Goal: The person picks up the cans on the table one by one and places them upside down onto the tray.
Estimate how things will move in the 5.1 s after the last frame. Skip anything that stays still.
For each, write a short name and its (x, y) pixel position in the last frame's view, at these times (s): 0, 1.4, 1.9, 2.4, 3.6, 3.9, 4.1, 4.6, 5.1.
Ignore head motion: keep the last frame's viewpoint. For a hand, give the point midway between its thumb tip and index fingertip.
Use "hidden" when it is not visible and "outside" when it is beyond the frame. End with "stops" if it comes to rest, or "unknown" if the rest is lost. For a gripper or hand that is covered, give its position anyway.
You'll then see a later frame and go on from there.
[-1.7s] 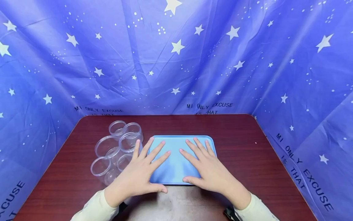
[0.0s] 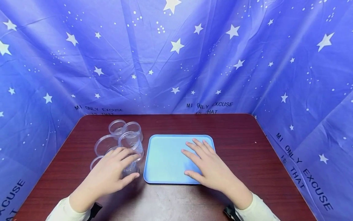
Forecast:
small clear plastic can: (130, 168) (130, 168) (130, 168) (130, 168) (142, 156) (148, 152) (150, 150) (160, 147) (167, 147)
left hand: (143, 166) (138, 164) (137, 165) (136, 166) (142, 152) (147, 150) (148, 149) (154, 147) (159, 148)
right hand: (188, 162) (190, 162) (191, 162) (191, 162) (195, 156) (196, 154) (197, 153) (198, 151) (200, 150)

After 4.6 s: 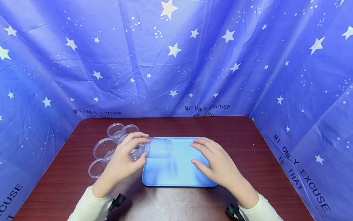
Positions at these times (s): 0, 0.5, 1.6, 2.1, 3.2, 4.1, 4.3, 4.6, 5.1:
small clear plastic can: (158, 149) (165, 149) (175, 152) (177, 152) (178, 153) (192, 141) (194, 138) (195, 136) (197, 136)
left hand: (152, 149) (157, 150) (166, 154) (167, 155) (168, 156) (168, 155) (168, 155) (170, 157) (170, 158)
right hand: (196, 153) (197, 152) (194, 154) (195, 154) (197, 155) (206, 140) (206, 137) (205, 133) (203, 133)

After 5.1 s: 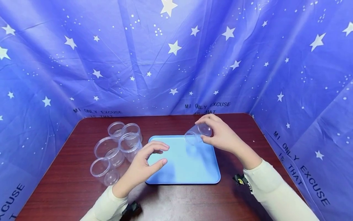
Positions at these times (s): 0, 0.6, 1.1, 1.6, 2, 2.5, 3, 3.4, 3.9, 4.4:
small clear plastic can: (198, 134) (200, 135) (201, 138) (201, 138) (203, 139) stops
left hand: (172, 156) (173, 157) (174, 160) (175, 162) stops

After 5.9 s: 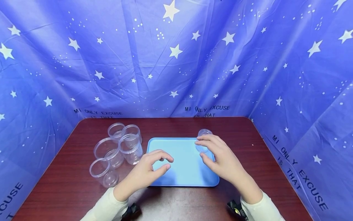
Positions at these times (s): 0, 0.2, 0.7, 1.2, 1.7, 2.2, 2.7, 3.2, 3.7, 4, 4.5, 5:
left hand: (176, 165) (176, 165) (176, 164) (171, 164) (152, 163) (140, 161) (130, 161) (124, 162) (121, 163) (117, 167) (117, 170) (118, 171)
right hand: (203, 149) (201, 151) (198, 153) (197, 155) (197, 157) (196, 159) (197, 160) (196, 161) (197, 160) stops

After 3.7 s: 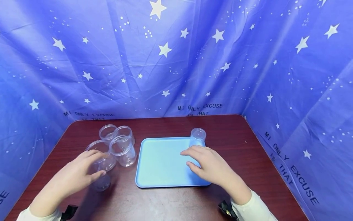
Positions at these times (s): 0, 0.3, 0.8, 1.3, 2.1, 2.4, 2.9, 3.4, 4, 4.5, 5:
tall clear plastic can: (96, 176) (96, 176) (96, 176) (99, 176) (110, 174) (116, 173) (126, 163) (137, 156) (148, 150) (152, 148) (156, 149)
left hand: (111, 166) (107, 169) (106, 173) (107, 174) (112, 169) (116, 167) (123, 160) (131, 155) (138, 150) (140, 150) (144, 151)
right hand: (189, 159) (189, 159) (190, 159) (191, 158) (192, 157) (193, 157) (193, 156) (194, 156) (194, 155) stops

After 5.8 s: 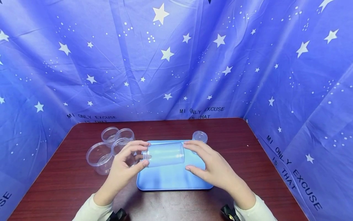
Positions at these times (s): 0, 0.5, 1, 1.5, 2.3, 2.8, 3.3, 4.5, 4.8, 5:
tall clear plastic can: (164, 155) (166, 157) (166, 158) (168, 158) (173, 158) (176, 158) (179, 159) (191, 158) (193, 159) (195, 159)
left hand: (152, 157) (153, 158) (154, 160) (156, 162) (156, 163) (156, 162) (156, 160) (158, 164) stops
right hand: (189, 158) (187, 158) (189, 161) (190, 161) (196, 157) (195, 157) (196, 157) (198, 155) stops

